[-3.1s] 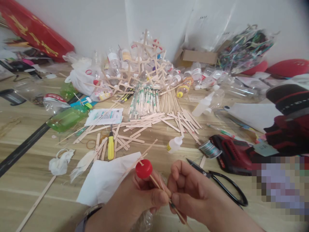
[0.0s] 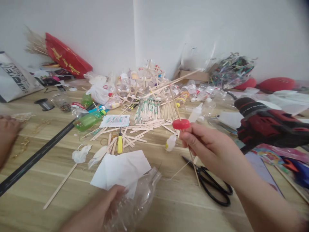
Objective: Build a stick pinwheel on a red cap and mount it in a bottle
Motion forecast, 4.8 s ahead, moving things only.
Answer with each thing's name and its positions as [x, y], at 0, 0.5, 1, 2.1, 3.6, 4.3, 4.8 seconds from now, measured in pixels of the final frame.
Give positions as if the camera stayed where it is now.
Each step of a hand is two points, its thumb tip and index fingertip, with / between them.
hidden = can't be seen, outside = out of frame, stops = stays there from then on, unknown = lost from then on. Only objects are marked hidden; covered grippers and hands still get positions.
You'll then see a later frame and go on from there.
stick pinwheel with red cap: [181, 124] [206, 106] [209, 111] [177, 142] [172, 143] [175, 144] [179, 142]
clear ribbed plastic bottle: hidden [141, 204] [147, 201] [138, 191] [138, 188] [138, 189] [139, 187]
thin pull string: [180, 171] [182, 181] hidden hidden hidden hidden hidden
right hand: [183, 133]/[186, 147] [193, 115]/[191, 128] [200, 113]/[197, 124] [190, 135]/[181, 144] [174, 135]/[175, 138] [177, 133]/[177, 134] [179, 130]/[180, 133]

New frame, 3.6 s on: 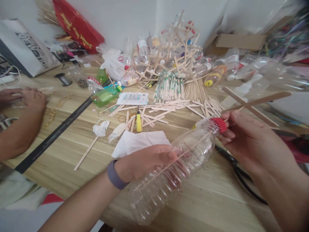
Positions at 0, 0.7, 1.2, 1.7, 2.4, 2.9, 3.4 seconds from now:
stick pinwheel with red cap: [219, 124] [224, 126] [231, 124] [228, 125] [227, 121] stops
clear ribbed plastic bottle: [171, 173] [172, 174] [174, 172] [174, 168] [174, 164] stops
right hand: [230, 113]/[223, 119] [237, 109]/[229, 113] [239, 106]/[236, 112] [235, 107]/[235, 113] [238, 106]/[237, 113] [232, 108]/[233, 115] [230, 109]/[223, 111]

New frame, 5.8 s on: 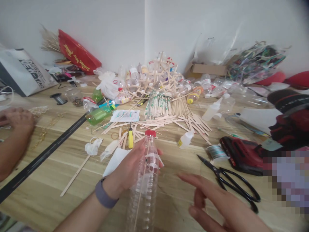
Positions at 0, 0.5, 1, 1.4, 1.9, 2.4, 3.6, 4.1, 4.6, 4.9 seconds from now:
stick pinwheel with red cap: [151, 133] [152, 134] [158, 139] [157, 141] [164, 137] [172, 137] [181, 143] [184, 142] [173, 140] [151, 124]
clear ribbed plastic bottle: [144, 190] [145, 187] [149, 189] [145, 193] [137, 194] [141, 197] [153, 200] [156, 198] [154, 196] [140, 189]
thin pull string: [164, 175] hidden hidden hidden hidden hidden hidden hidden hidden [161, 165]
left hand: [147, 145]/[156, 142] [149, 146]/[158, 144] [153, 150]/[165, 151] [159, 153]/[165, 168] [146, 146]/[165, 163] [155, 148]/[177, 160] [178, 157]/[188, 178] [171, 159]/[188, 176] [171, 159]/[179, 170] [151, 141]/[157, 142]
right hand: [191, 206]/[177, 175] [167, 203]/[157, 192] [161, 133]/[149, 137] [161, 138]/[155, 138] [167, 136]/[157, 133] [181, 138]/[164, 128] [178, 135]/[173, 146] [201, 133]/[162, 139] unknown

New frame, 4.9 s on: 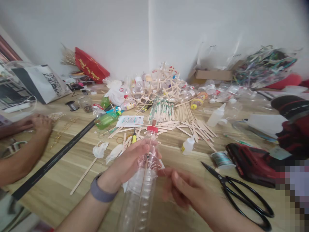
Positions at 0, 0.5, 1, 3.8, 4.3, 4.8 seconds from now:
stick pinwheel with red cap: [153, 130] [149, 132] [148, 132] [166, 128] stops
clear ribbed plastic bottle: [141, 190] [140, 187] [142, 187] [170, 162] stops
thin pull string: [161, 169] [173, 174] [173, 170] [204, 193] stops
left hand: [151, 145]/[158, 146] [147, 144]/[153, 147] [146, 143]/[153, 145] [134, 166]/[136, 173] unknown
right hand: [169, 167]/[157, 179] [179, 176]/[175, 184] [182, 174]/[179, 181] unknown

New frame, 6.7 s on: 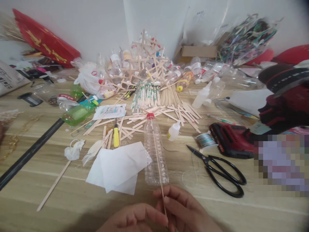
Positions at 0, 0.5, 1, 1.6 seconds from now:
right hand: [163, 197]/[153, 197] [155, 212]/[154, 200] [159, 207]/[154, 196] [159, 206]/[153, 202]

